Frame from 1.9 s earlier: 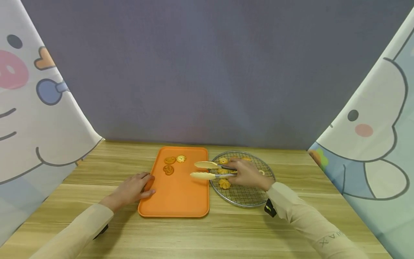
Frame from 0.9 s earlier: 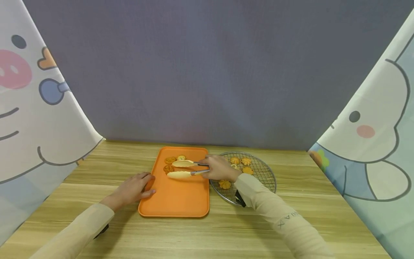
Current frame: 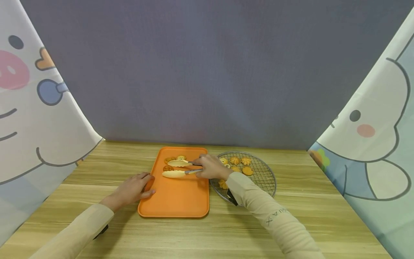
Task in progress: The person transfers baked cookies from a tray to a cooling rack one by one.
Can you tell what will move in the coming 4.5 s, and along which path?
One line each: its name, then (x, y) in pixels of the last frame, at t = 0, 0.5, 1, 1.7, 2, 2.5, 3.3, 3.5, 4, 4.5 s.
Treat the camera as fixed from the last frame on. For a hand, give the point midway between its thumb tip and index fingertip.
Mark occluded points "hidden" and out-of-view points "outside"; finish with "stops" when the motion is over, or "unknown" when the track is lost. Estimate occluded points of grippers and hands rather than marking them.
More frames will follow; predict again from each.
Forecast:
metal tongs with yellow tips: (188, 168) (188, 168) (188, 168) (197, 168) (205, 171) (219, 172) (245, 177) (251, 177) (259, 181) (261, 184)
dark brown pretzel cookie: (168, 168) (168, 168) (168, 168) (176, 169) (183, 171) (196, 171) (221, 174) (227, 175) (234, 177) (236, 181)
right hand: (192, 170) (192, 170) (192, 170) (204, 171) (212, 173) (227, 175) (255, 179) (262, 181) (270, 185) (273, 189)

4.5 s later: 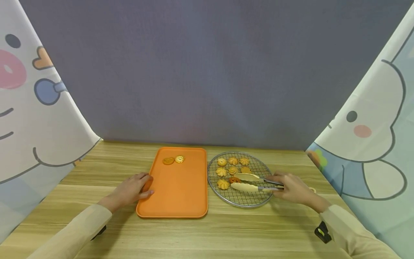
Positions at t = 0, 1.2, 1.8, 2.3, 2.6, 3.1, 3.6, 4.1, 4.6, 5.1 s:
metal tongs with yellow tips: (259, 184) (254, 178) (235, 172) (216, 168) (209, 164) (200, 159) (198, 158) stops
right hand: (271, 189) (266, 183) (245, 176) (224, 171) (216, 166) (207, 162) (203, 162) stops

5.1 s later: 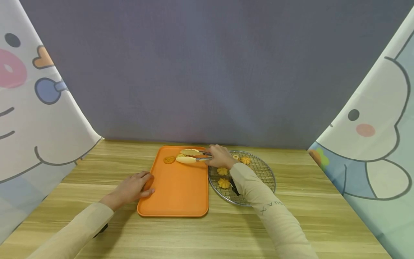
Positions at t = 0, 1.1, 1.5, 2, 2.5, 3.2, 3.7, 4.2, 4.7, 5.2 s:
metal tongs with yellow tips: (198, 156) (211, 163) (223, 166) (241, 169) (260, 174) (272, 181) (273, 184) (272, 184) (271, 180) (258, 175)
pale yellow ring cookie: (181, 156) (191, 164) (200, 167) (219, 169) (236, 172) (247, 178) (248, 180) stops
right hand: (203, 159) (217, 166) (230, 169) (252, 173) (272, 178) (284, 187) (285, 189) (285, 189) (285, 185) (270, 180)

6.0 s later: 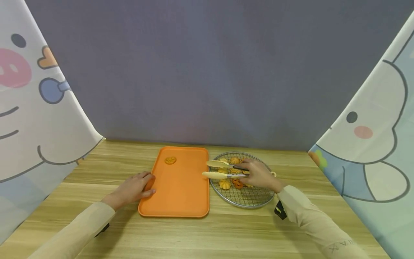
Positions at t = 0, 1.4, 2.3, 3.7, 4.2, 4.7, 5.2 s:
metal tongs with yellow tips: (228, 171) (193, 158) (188, 159) (192, 158) (202, 161) (215, 165) (235, 167)
golden brown pretzel cookie: (170, 160) (170, 160) (171, 160) (175, 159) (184, 162) (195, 165) (214, 167)
right hand: (238, 174) (199, 160) (193, 162) (196, 160) (208, 164) (222, 167) (243, 171)

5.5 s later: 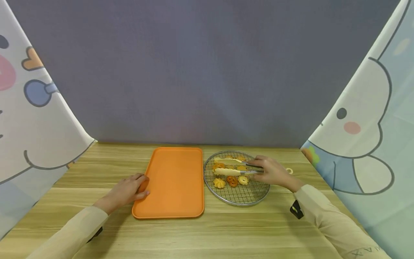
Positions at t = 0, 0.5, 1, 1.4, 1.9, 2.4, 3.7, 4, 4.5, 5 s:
metal tongs with yellow tips: (240, 168) (261, 171) (275, 174) (277, 177) (277, 179) (278, 177) (285, 162) (285, 163) (284, 166) (283, 168)
golden brown pretzel cookie: (219, 166) (239, 168) (252, 169) (254, 172) stops
right hand: (251, 171) (273, 176) (288, 180) (291, 182) (291, 184) (292, 183) (296, 170) (295, 171) (293, 173) (290, 177)

